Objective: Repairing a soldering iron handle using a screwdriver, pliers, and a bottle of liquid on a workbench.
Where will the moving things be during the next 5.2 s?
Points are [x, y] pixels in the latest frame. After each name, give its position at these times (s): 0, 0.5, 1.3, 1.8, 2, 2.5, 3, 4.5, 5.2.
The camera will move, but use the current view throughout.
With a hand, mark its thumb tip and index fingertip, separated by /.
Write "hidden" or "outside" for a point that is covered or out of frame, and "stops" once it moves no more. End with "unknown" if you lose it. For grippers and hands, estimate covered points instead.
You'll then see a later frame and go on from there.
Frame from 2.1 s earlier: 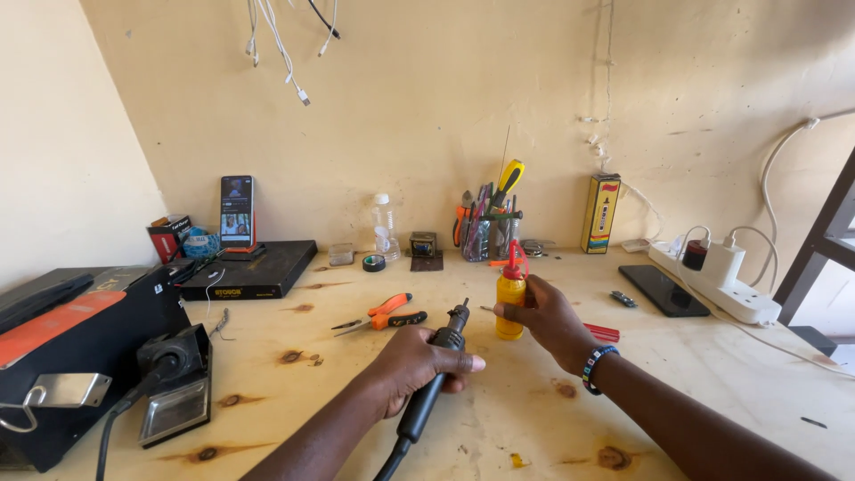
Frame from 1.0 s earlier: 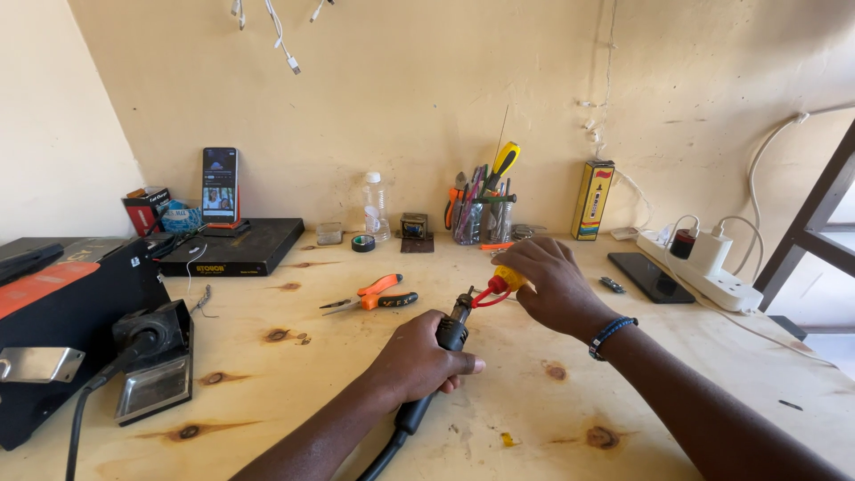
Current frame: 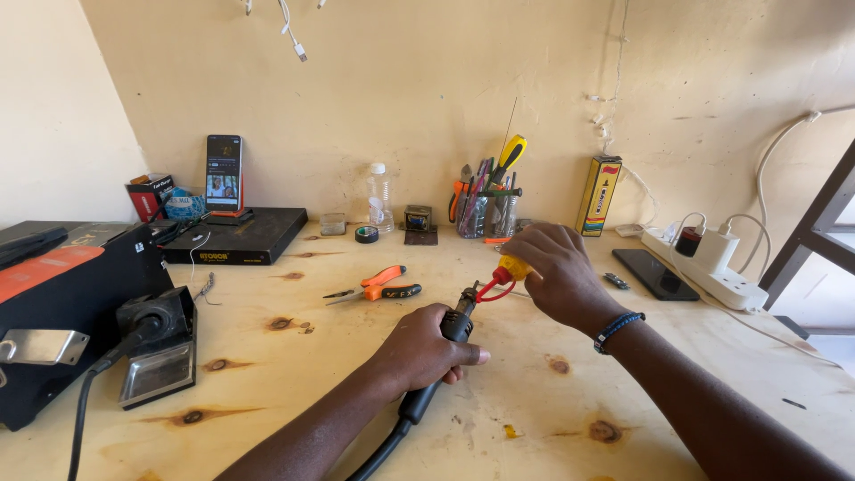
right hand: [532, 275]/[501, 251] [529, 265]/[502, 249] [529, 271]/[502, 249] [524, 291]/[506, 253] [523, 293]/[504, 253] [525, 293]/[504, 256] [525, 284]/[503, 255] [524, 278]/[502, 250] [527, 287]/[507, 255]

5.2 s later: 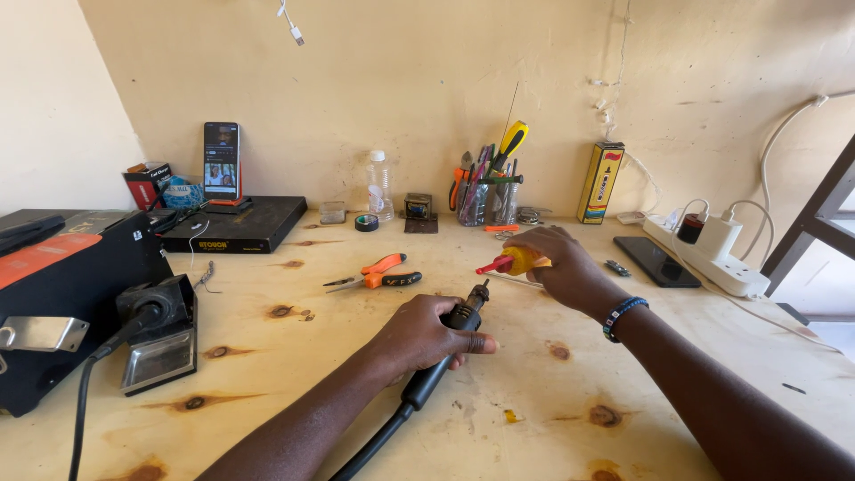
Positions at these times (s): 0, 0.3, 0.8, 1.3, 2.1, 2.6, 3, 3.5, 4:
black soldering iron handle: [445, 347] [444, 347] [445, 347] [445, 342] [429, 343] [443, 336] [430, 356] stops
yellow bottle with red nozzle: [522, 259] [523, 263] [521, 264] [526, 251] [370, 200] [254, 290] stops
left hand: [494, 345]/[467, 307] [496, 346]/[464, 302] [497, 345]/[462, 302] [491, 327]/[462, 303] [462, 326]/[438, 330] [442, 325]/[445, 324] [459, 333]/[446, 306] [468, 338]/[437, 338] [476, 338]/[452, 319]
right hand: [529, 274]/[508, 242] [531, 277]/[507, 246] [532, 276]/[507, 249] [527, 272]/[516, 232] [358, 218]/[366, 187] [240, 303]/[255, 273] [343, 269]/[346, 237] [527, 273]/[523, 264] [553, 294]/[548, 293]

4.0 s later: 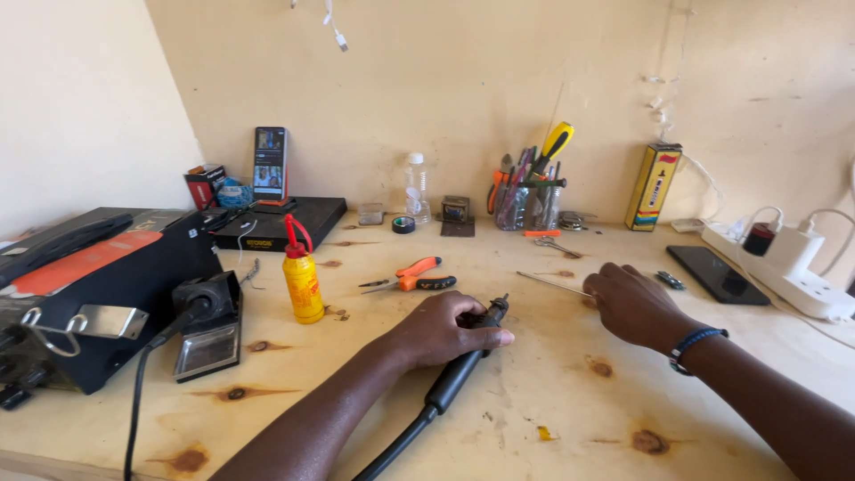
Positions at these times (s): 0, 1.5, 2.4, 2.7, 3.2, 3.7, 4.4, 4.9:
black soldering iron handle: [469, 351] [471, 353] [469, 351] [455, 345] [435, 331] stops
long red-handled screwdriver: [580, 291] [601, 293] [596, 294] [571, 277] [563, 284] [558, 301] [563, 293] [565, 288]
left hand: [515, 337]/[490, 318] [517, 338]/[489, 312] [505, 337]/[485, 314] [489, 322]/[478, 319] [464, 294]/[462, 303] [428, 271]/[444, 284] [427, 286]/[437, 285] [429, 281]/[435, 278]
right hand: [598, 298]/[592, 297] [605, 296]/[592, 301] [604, 296]/[600, 295] [583, 287]/[585, 290] [573, 289]/[573, 289] [573, 295]/[579, 292] [579, 285]/[583, 282] [580, 283]/[581, 279]

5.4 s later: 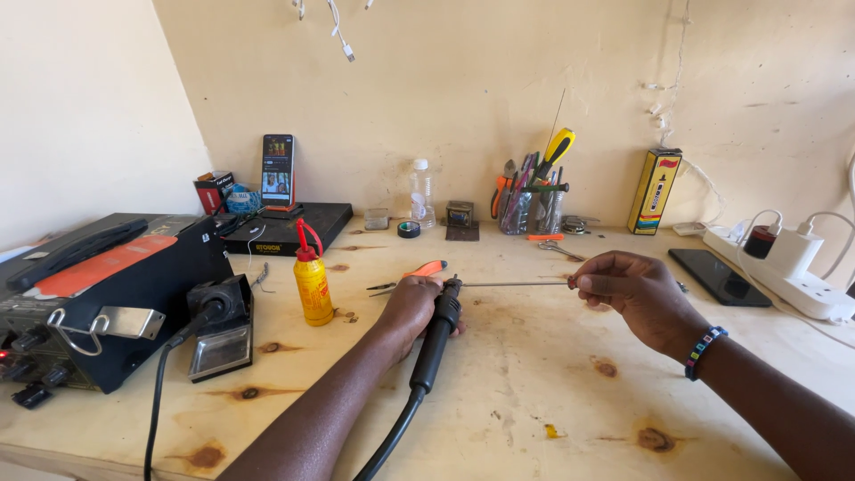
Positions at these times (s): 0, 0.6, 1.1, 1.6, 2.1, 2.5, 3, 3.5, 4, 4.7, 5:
black soldering iron handle: [437, 334] [435, 334] [425, 336] [422, 335] [423, 331] [421, 332] stops
long red-handled screwdriver: [565, 282] [565, 282] [566, 279] [563, 316] [550, 304] [548, 311] [543, 312] [545, 314] [540, 313] [534, 300] [541, 307]
left hand: [440, 276]/[446, 286] [478, 315]/[463, 311] [468, 338]/[447, 319] [456, 345]/[441, 290] [466, 331]/[441, 291] [463, 330]/[439, 292] [460, 329]/[438, 291] [447, 331]/[440, 301] stops
right hand: [578, 283]/[577, 270] [578, 284]/[576, 271] [582, 278]/[578, 266] [573, 330]/[564, 313] [558, 323]/[557, 318] [555, 323]/[554, 331] [551, 325]/[549, 333] [562, 334]/[541, 330] [555, 329]/[538, 331] [562, 312]/[538, 295] [555, 326]/[537, 312]

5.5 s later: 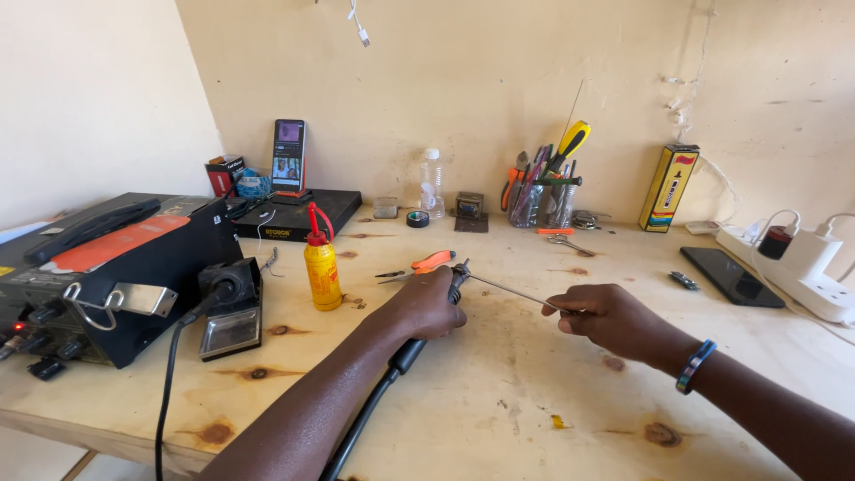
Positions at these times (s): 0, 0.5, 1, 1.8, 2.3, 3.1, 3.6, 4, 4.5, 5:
black soldering iron handle: [427, 319] [424, 321] [429, 319] [428, 318] [426, 317] [427, 319] [427, 317] [427, 315] [447, 325] [447, 328]
long red-handled screwdriver: [552, 306] [553, 304] [555, 310] [553, 302] [553, 303] [559, 305] [553, 294] [557, 288] [580, 257] [582, 255]
left hand: [457, 324]/[449, 296] [456, 320]/[447, 295] [454, 324]/[451, 295] [457, 321]/[452, 298] [458, 321]/[454, 293] [458, 322]/[455, 292] [456, 320]/[454, 290] [458, 319]/[454, 290] [484, 307]/[478, 301] [481, 316]/[466, 292]
right hand: [565, 325]/[547, 308] [572, 322]/[544, 307] [566, 324]/[549, 318] [572, 321]/[541, 312] [567, 319]/[548, 297] [577, 318]/[560, 318] [579, 305]/[565, 299] [576, 296]/[568, 288] [581, 255]/[600, 240] [612, 238]/[599, 242]

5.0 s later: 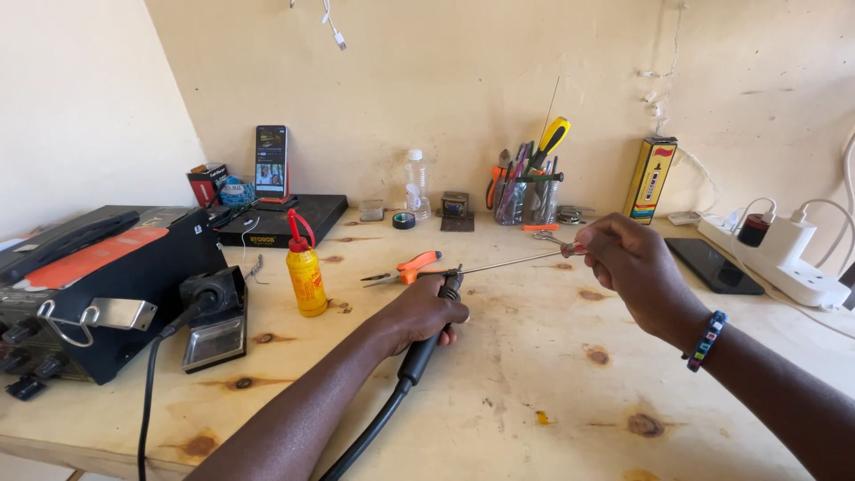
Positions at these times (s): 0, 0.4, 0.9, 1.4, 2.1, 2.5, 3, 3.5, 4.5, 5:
black soldering iron handle: [429, 331] [427, 331] [433, 324] [446, 321] [447, 325] [446, 326] [441, 343] [441, 313] stops
long red-handled screwdriver: [558, 254] [559, 254] [592, 227] [566, 266] [563, 268] [564, 269] [579, 271] [562, 272] [527, 189] [521, 201]
left hand: [461, 319]/[448, 295] [459, 320]/[447, 294] [476, 301]/[478, 284] [495, 302]/[496, 271] [500, 309]/[499, 274] [497, 298]/[497, 283] [490, 310]/[485, 317] [483, 275]/[473, 293] [474, 277]/[465, 281] [472, 281]/[469, 291]
right hand: [587, 236]/[575, 240] [583, 254]/[572, 248] [621, 232]/[613, 224] [590, 291]/[569, 275] [581, 295]/[562, 283] [579, 295]/[564, 288] [587, 285]/[584, 270] [565, 282]/[557, 269] [532, 169]/[547, 161] [527, 186]/[534, 173]

